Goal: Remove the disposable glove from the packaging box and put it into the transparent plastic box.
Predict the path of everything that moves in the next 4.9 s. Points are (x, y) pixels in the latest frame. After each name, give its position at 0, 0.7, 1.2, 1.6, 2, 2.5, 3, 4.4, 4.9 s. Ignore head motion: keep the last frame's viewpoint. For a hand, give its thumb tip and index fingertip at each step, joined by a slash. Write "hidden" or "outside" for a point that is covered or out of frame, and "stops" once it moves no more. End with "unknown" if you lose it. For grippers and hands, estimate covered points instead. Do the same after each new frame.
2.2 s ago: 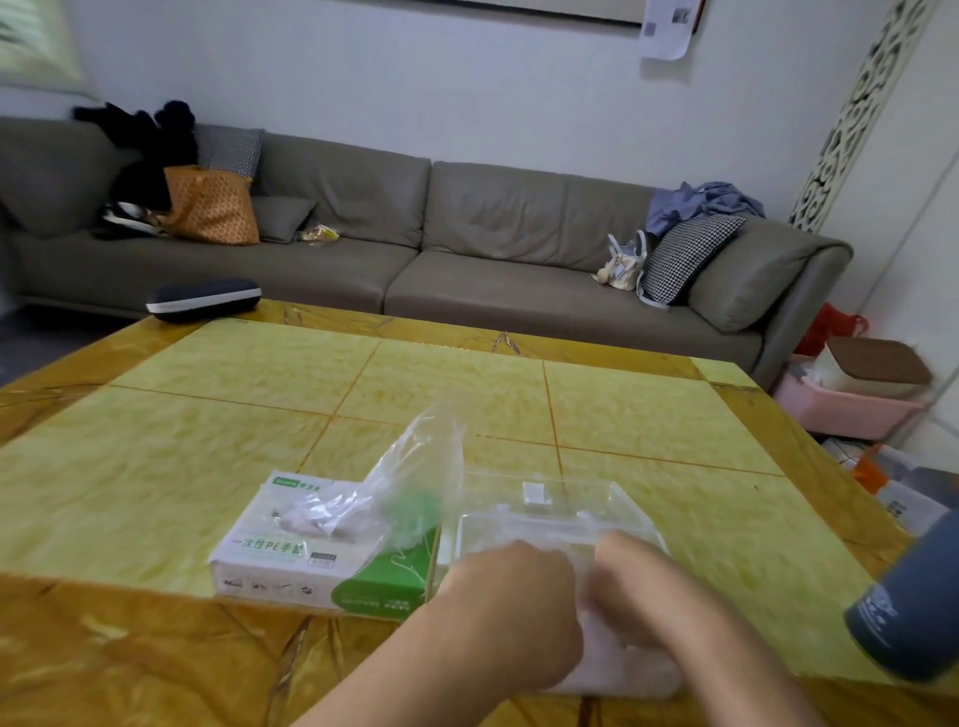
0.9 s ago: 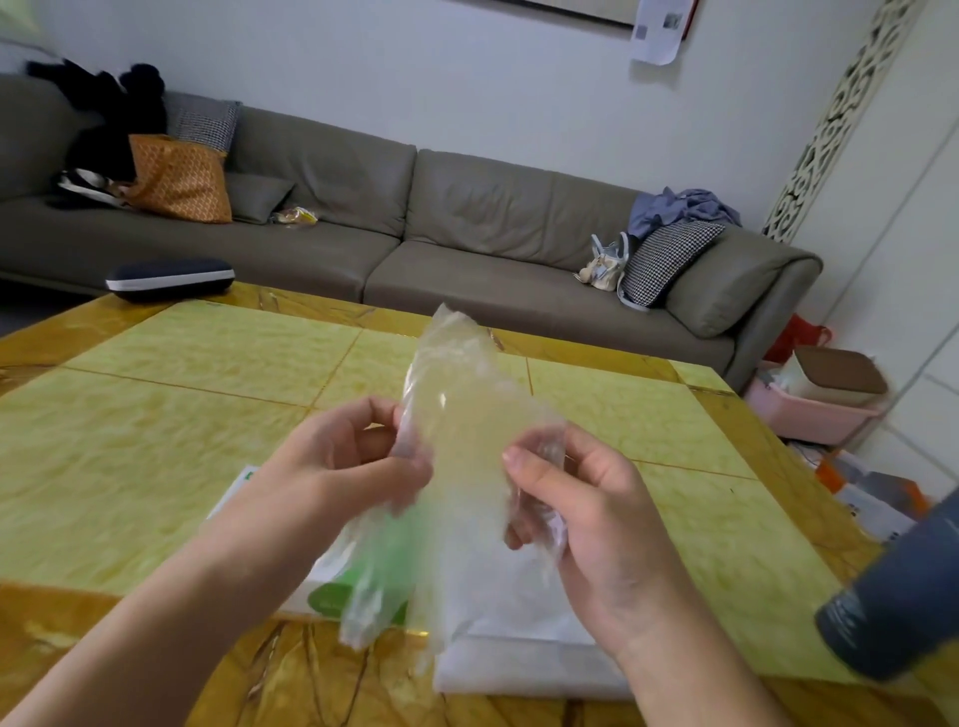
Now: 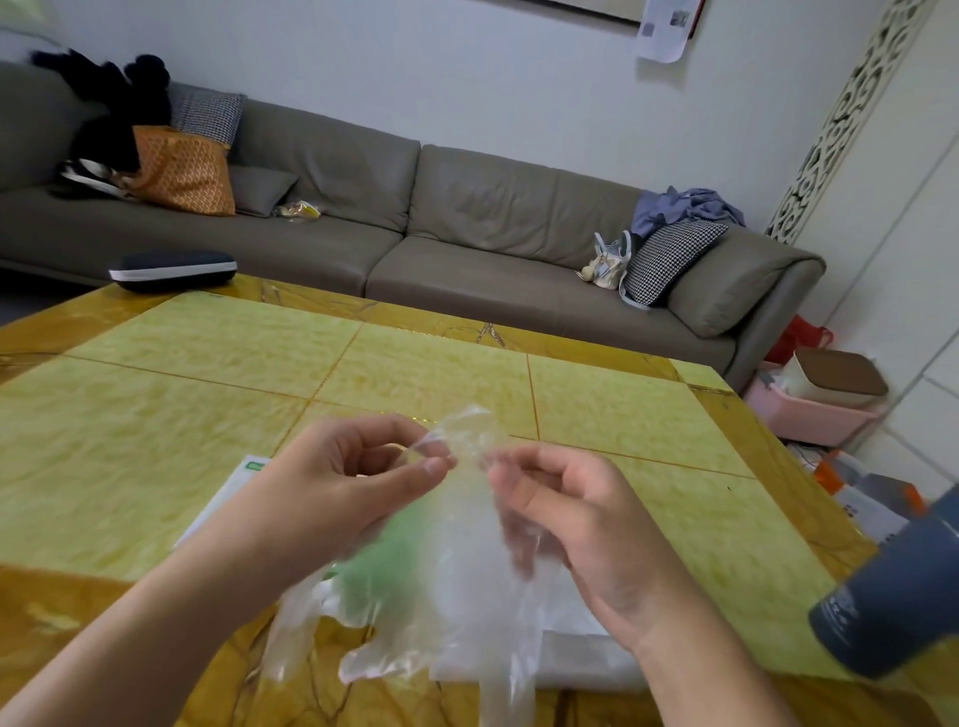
clear disposable plastic glove: (450, 555) (464, 515) (489, 494) (489, 500) (528, 546) (584, 589) (590, 606) (560, 621) (556, 622)
left hand: (447, 460)/(450, 470) (360, 408)/(366, 397) (412, 448)/(425, 476) (393, 423)/(410, 458) (495, 453)/(499, 438) (577, 628)/(553, 580) (521, 617)/(554, 591) (545, 618)/(532, 607) (512, 609)/(506, 620)
right hand: (486, 471)/(482, 477) (531, 471)/(526, 476) (549, 458)/(549, 462) (548, 462)/(553, 468) (595, 501)/(623, 525) (640, 569)/(637, 555) (643, 545)/(655, 550) (543, 596)/(554, 593) (544, 596)/(558, 587)

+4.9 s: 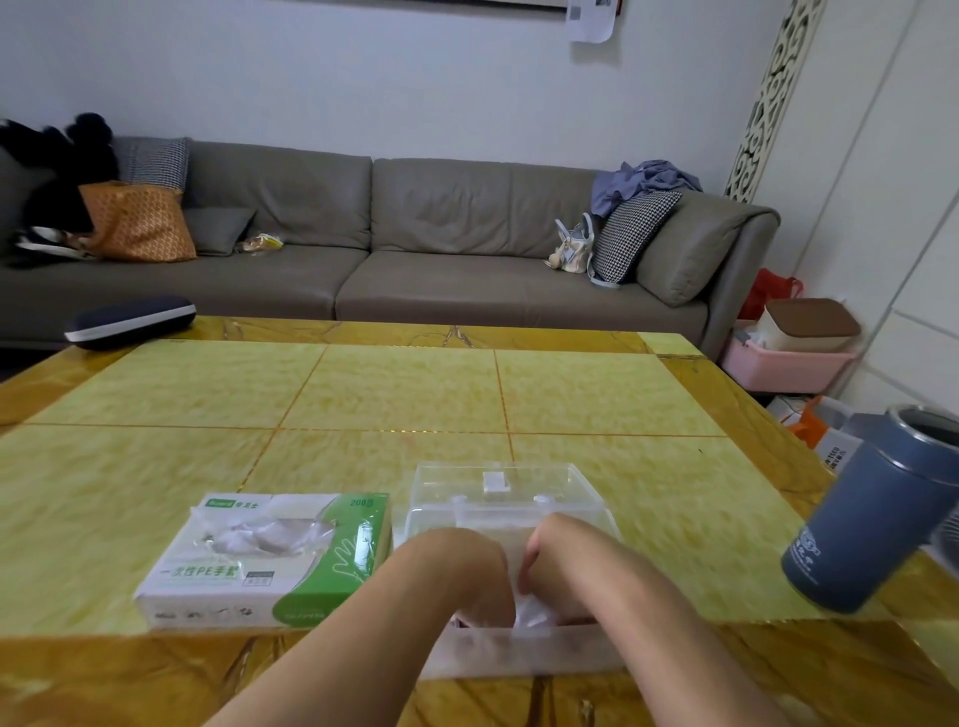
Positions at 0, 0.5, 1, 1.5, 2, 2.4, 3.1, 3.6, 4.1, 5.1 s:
clear disposable plastic glove: (527, 607) (521, 610) (519, 612) (508, 593) hidden hidden hidden hidden hidden hidden
clear disposable plastic glove: (267, 537) (267, 537) (267, 537) (267, 537) (267, 537) (256, 540) (269, 532) (277, 529) (274, 535) (229, 440)
left hand: (478, 602)/(468, 613) (466, 607)/(450, 616) (465, 603)/(473, 591) (454, 567)/(481, 578) (301, 540)/(291, 536) (237, 517)/(241, 521) (281, 503)/(275, 492) (268, 508)/(276, 514) (294, 526)/(287, 535) (184, 392)/(212, 401)
right hand: (523, 584)/(540, 574) (541, 586)/(535, 597) (541, 578)/(535, 594) (554, 552)/(535, 569) (403, 549)/(352, 515) (351, 611)/(306, 584) (344, 613)/(299, 572) (346, 617)/(307, 582) (347, 646)/(286, 551) (343, 642)/(289, 545)

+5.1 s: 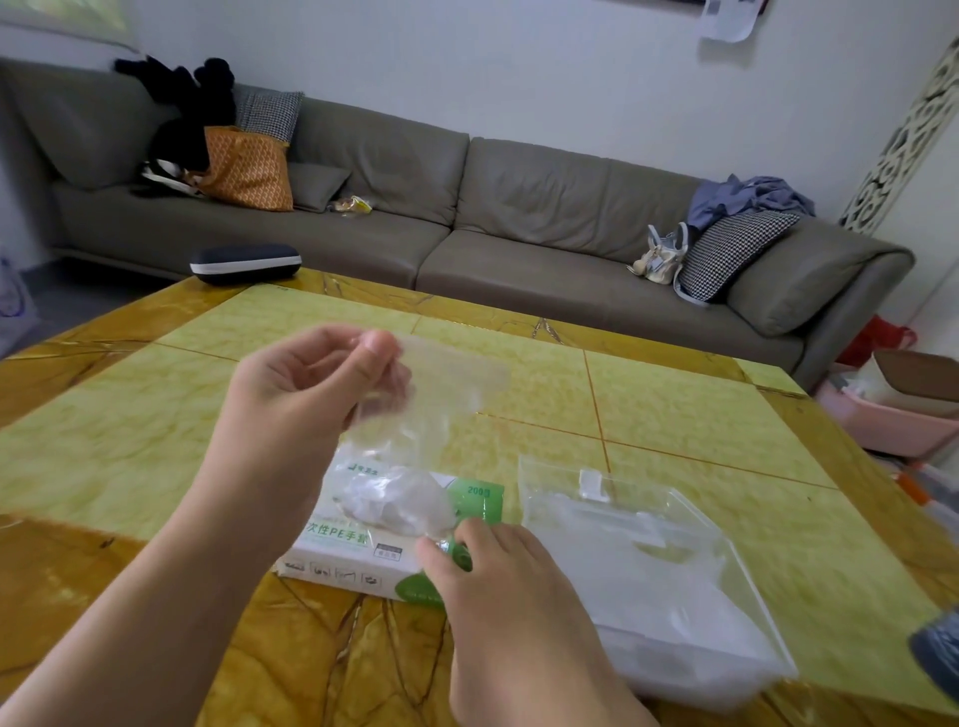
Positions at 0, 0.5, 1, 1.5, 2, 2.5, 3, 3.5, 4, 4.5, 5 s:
clear disposable plastic glove: (420, 405) (483, 474) (536, 561) (576, 532) (645, 545) (666, 603) (637, 616) (622, 598) (621, 601) hidden hidden
clear disposable plastic glove: (393, 498) (393, 498) (393, 498) (393, 498) (393, 498) (393, 498) (393, 498) (393, 498) (393, 498) (402, 493) (411, 488)
left hand: (381, 348)/(398, 361) (435, 398)/(446, 407) (498, 451)/(491, 465) (483, 419)/(480, 443) (642, 561)/(626, 563) (603, 637)/(628, 587) (616, 620)/(613, 609) (595, 611)/(593, 615) (605, 613)/(584, 597) (470, 475)/(462, 421) (425, 449)/(428, 464)
right hand: (469, 623)/(421, 514) (659, 408)/(557, 450) (612, 485)/(596, 500) (650, 480)/(642, 503) (694, 532)/(715, 564) (735, 580)/(738, 575) (652, 596)/(664, 597) (633, 615)/(628, 617) (628, 610)/(627, 591) (611, 522)/(580, 497) (461, 598)/(411, 546)

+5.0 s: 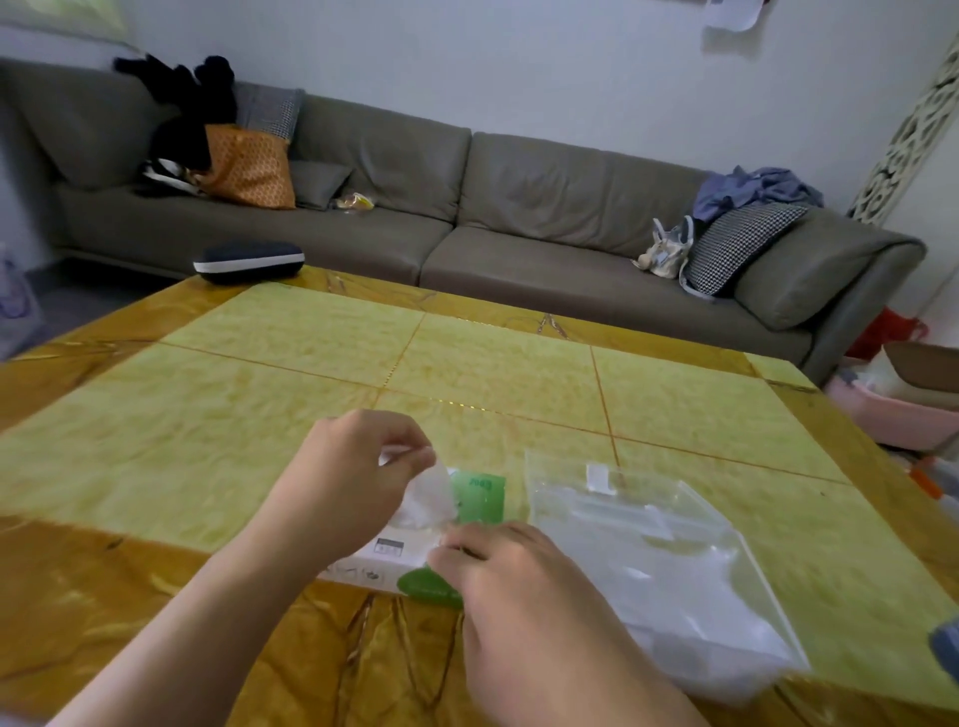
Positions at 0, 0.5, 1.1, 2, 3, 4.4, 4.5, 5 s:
clear disposable plastic glove: (420, 487) (416, 431) (526, 537) (576, 509) (613, 505) (615, 524) (609, 537) (668, 582)
left hand: (434, 448)/(437, 463) (354, 345)/(377, 362) (507, 440)/(506, 460) (535, 465)/(528, 475) (539, 555)/(514, 547) (587, 407)/(563, 432) (684, 429)/(700, 434) (637, 592)/(649, 605)
right hand: (472, 599)/(420, 546) (483, 600)/(422, 543) (571, 456)/(543, 491) (651, 453)/(636, 459) (705, 453)/(691, 455) (722, 499)/(713, 506) (711, 511)/(701, 525) (734, 567)/(739, 570)

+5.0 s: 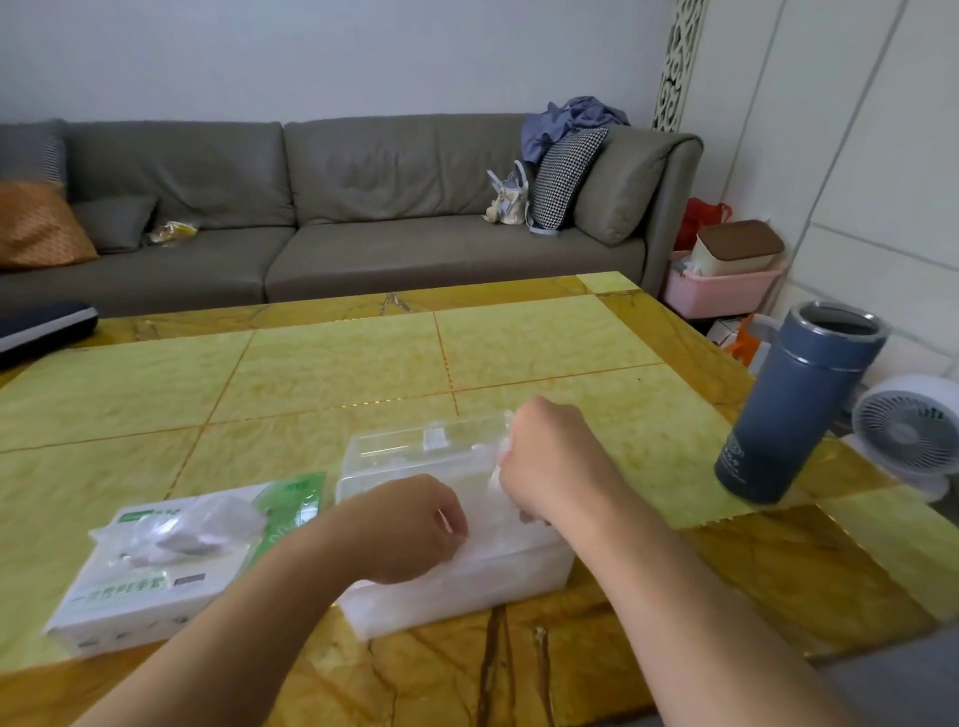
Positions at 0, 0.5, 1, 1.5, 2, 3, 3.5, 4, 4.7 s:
clear disposable plastic glove: (479, 510) (485, 528) (462, 539) (455, 540) (443, 532) hidden hidden hidden hidden
clear disposable plastic glove: (192, 531) (192, 531) (192, 531) (192, 531) (192, 531) (183, 530) (142, 542) (145, 530) (74, 481)
left hand: (453, 530)/(471, 536) (446, 556)/(464, 554) (437, 549)/(452, 541) (406, 558)/(416, 547) (375, 527)/(404, 540) (193, 492)/(197, 504) (176, 496)/(162, 507) (135, 463)/(137, 470) (74, 432)/(56, 403)
right hand: (529, 475)/(527, 477) (502, 431)/(498, 431) (464, 550)/(469, 543) (470, 549)/(463, 532) (469, 505)/(474, 514) (262, 607)/(204, 566) (266, 605)/(213, 571) (263, 608)/(211, 566) (270, 607)/(218, 574)

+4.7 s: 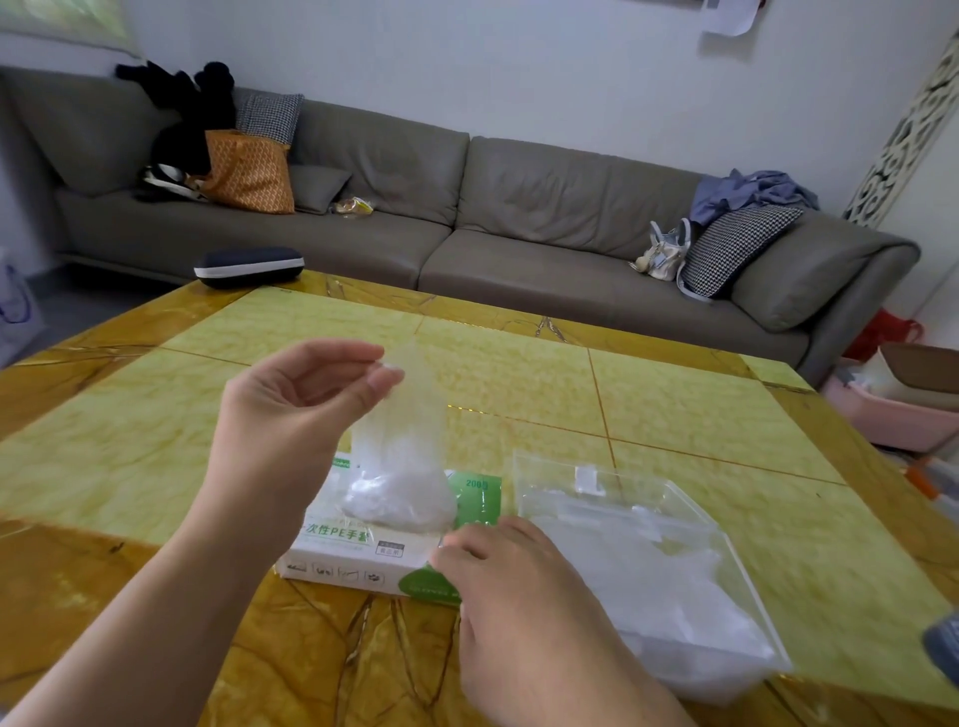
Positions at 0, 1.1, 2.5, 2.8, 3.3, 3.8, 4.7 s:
clear disposable plastic glove: (399, 435) (486, 433) (668, 588) (677, 600) (640, 634) (625, 604) (636, 614)
left hand: (392, 388)/(377, 357) (508, 367)/(509, 312) (613, 611)/(635, 604) (602, 615)/(618, 611) (612, 621)/(619, 597) (619, 641)/(598, 581) (586, 572)/(597, 583)
right hand: (472, 602)/(426, 549) (538, 471)/(611, 313) (710, 560)/(718, 562) (737, 527)/(755, 538) (669, 589)/(675, 593) (642, 633)/(645, 610) (656, 579)/(659, 588)

